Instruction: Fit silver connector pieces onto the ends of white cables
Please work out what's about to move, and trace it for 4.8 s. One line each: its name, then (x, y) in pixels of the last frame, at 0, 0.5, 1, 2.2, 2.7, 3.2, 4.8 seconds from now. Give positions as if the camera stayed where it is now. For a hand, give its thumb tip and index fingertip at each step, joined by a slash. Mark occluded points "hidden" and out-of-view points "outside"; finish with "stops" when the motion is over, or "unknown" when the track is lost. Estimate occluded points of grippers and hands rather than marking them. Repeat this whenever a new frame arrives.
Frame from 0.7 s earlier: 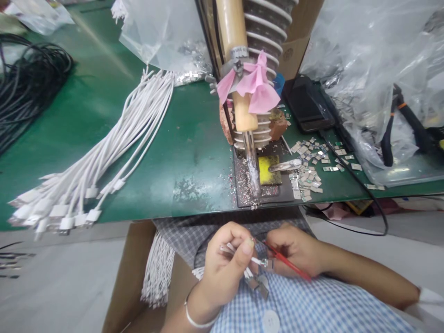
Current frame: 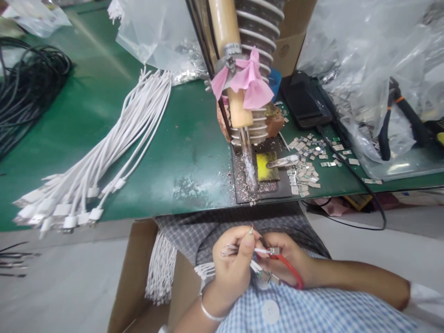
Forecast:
red-handled scissors: (276, 256) (276, 245) (320, 244) (286, 245) (283, 245) (281, 245) (310, 248)
small bunch of white cables: (244, 259) (249, 268) (249, 264) (253, 264) (251, 264) (249, 269) (250, 261)
left hand: (253, 234)/(259, 238) (253, 248)/(259, 253) (253, 238)/(262, 247) (260, 250)/(268, 247) (275, 240)/(267, 230) (258, 249)/(264, 255) (257, 242)/(264, 242)
right hand: (252, 269)/(269, 261) (258, 245)/(273, 257) (302, 257)/(319, 247) (271, 247)/(294, 248) (271, 250)/(291, 250) (274, 239)/(287, 251) (303, 268)/(317, 250)

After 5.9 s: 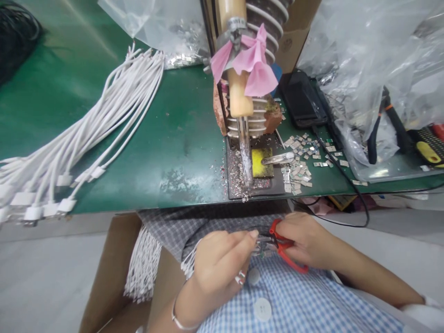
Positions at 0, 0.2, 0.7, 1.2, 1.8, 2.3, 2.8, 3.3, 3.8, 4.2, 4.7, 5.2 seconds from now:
red-handled scissors: (279, 241) (279, 241) (273, 256) (269, 236) (397, 169) (402, 144) stops
small bunch of white cables: (241, 261) (242, 262) (241, 254) (246, 267) (240, 260) (241, 251) (249, 253) (250, 258) (236, 250) (237, 249) (229, 246) (232, 250)
silver connector piece: hidden hidden hidden hidden hidden hidden hidden hidden hidden (320, 160) (328, 193) (257, 225)
left hand: (243, 247)/(258, 238) (249, 248)/(261, 245) (248, 238)/(255, 242) (252, 245)/(259, 250) (245, 238)/(250, 233) (249, 229)/(253, 238) (252, 242)/(252, 234) (258, 246)/(256, 251) (249, 236)/(252, 235) (247, 237)/(250, 235) (244, 225)/(246, 232) (249, 230)/(248, 241)
right hand: (278, 236)/(288, 249) (281, 231)/(287, 246) (246, 262)/(271, 258) (250, 242)/(265, 261) (371, 166)/(371, 172) (347, 205)/(330, 204) (254, 238)/(261, 241) (260, 238)/(271, 249) (325, 202)/(314, 205) (329, 162)/(322, 164) (322, 186)/(325, 187) (265, 226)/(257, 228)

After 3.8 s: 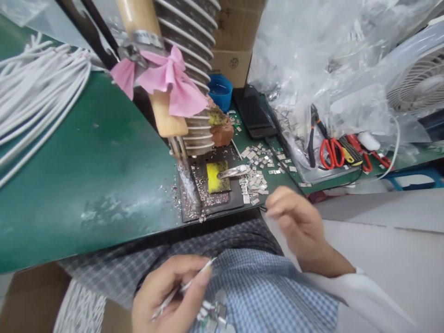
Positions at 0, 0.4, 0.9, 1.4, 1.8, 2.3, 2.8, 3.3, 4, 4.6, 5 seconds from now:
small bunch of white cables: (191, 291) (190, 290) (176, 294) (182, 296) (179, 286) (176, 259) (174, 255) (171, 256) (172, 258) (172, 261) (176, 261)
silver connector piece: hidden (273, 171) (279, 205) (212, 255) (211, 247) (208, 221) stops
left hand: (207, 267)/(209, 266) (206, 269)/(206, 268) (196, 259)/(197, 268) (204, 262)/(201, 277) (203, 254)/(195, 268) (201, 230)/(190, 240) (197, 225)/(188, 237) (195, 227)/(186, 240) (197, 228)/(187, 239) (195, 227)/(186, 240) (198, 229)/(192, 241)
right hand: (275, 217)/(266, 221) (281, 173)/(276, 174) (275, 198)/(276, 199) (222, 253)/(211, 259) (229, 245)/(213, 253) (224, 236)/(218, 248) (222, 231)/(215, 244) (221, 231)/(214, 244) (218, 231)/(212, 241) stops

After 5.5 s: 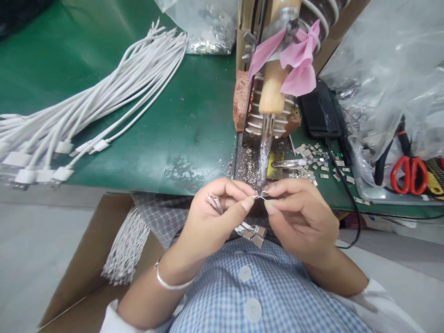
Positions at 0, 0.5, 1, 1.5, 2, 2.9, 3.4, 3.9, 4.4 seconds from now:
small bunch of white cables: (233, 218) (233, 219) (233, 218) (233, 223) (234, 229) (235, 222) (234, 222) (235, 226) (238, 240)
silver connector piece: (264, 194) (264, 196) (265, 194) (263, 200) (261, 204) (265, 195) (264, 195) (264, 201) (266, 218)
left hand: (255, 199)/(251, 207) (255, 202)/(249, 208) (255, 199)/(250, 206) (256, 206)/(251, 212) (256, 210)/(250, 219) (254, 204)/(253, 212) (252, 204)/(251, 211) (255, 209)/(252, 217) (258, 220)/(250, 234)
right hand: (270, 206)/(270, 210) (269, 207)/(268, 211) (268, 206)/(267, 210) (270, 212)/(267, 217) (271, 213)/(270, 218) (269, 205)/(266, 214) (268, 205)/(266, 214) (270, 214)/(267, 222) (277, 230)/(282, 239)

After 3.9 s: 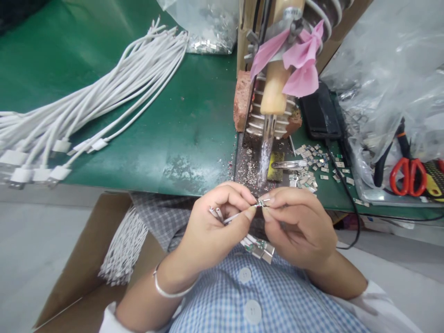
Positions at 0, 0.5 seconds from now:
small bunch of white cables: (235, 228) (238, 241)
silver connector piece: (264, 202) (267, 219)
left hand: (255, 210)/(252, 219) (258, 221)/(250, 235)
right hand: (270, 215)/(268, 223) (278, 231)/(283, 240)

